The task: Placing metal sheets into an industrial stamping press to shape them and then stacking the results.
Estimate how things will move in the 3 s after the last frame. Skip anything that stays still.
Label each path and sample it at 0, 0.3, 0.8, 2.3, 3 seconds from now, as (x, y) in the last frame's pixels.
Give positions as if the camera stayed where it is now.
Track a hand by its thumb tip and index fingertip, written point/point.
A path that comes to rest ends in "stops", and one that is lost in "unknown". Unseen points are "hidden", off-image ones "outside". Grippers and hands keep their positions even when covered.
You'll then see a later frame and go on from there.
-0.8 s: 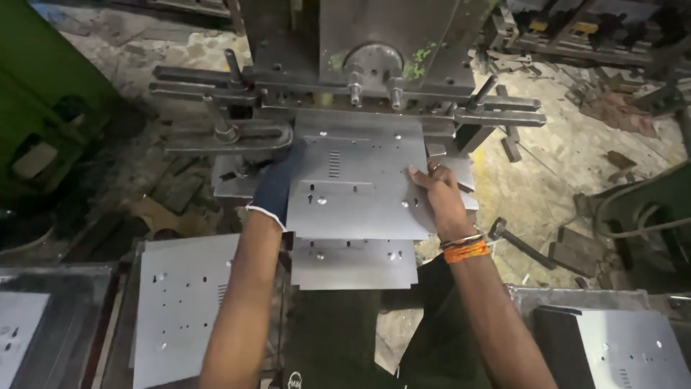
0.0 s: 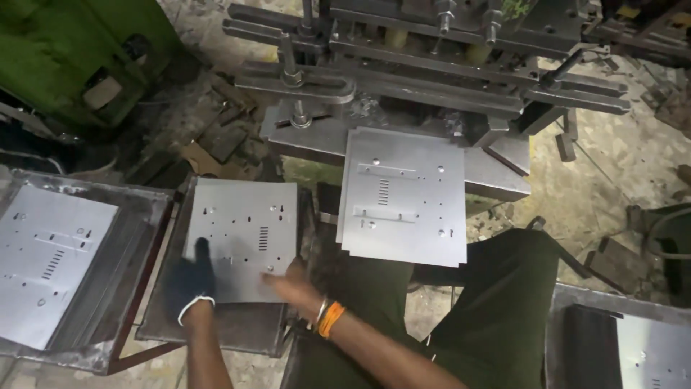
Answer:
perforated grey metal sheet: (242, 240) (234, 232) (429, 160) (448, 209) (436, 131)
left hand: (199, 250)/(184, 256) (194, 241)/(184, 254) (379, 162)/(379, 135) (404, 189)/(415, 168) (376, 98)/(380, 87)
right hand: (264, 275)/(267, 260) (266, 271)/(276, 252) (480, 178)/(471, 177) (425, 185)/(458, 114) (491, 124)/(487, 136)

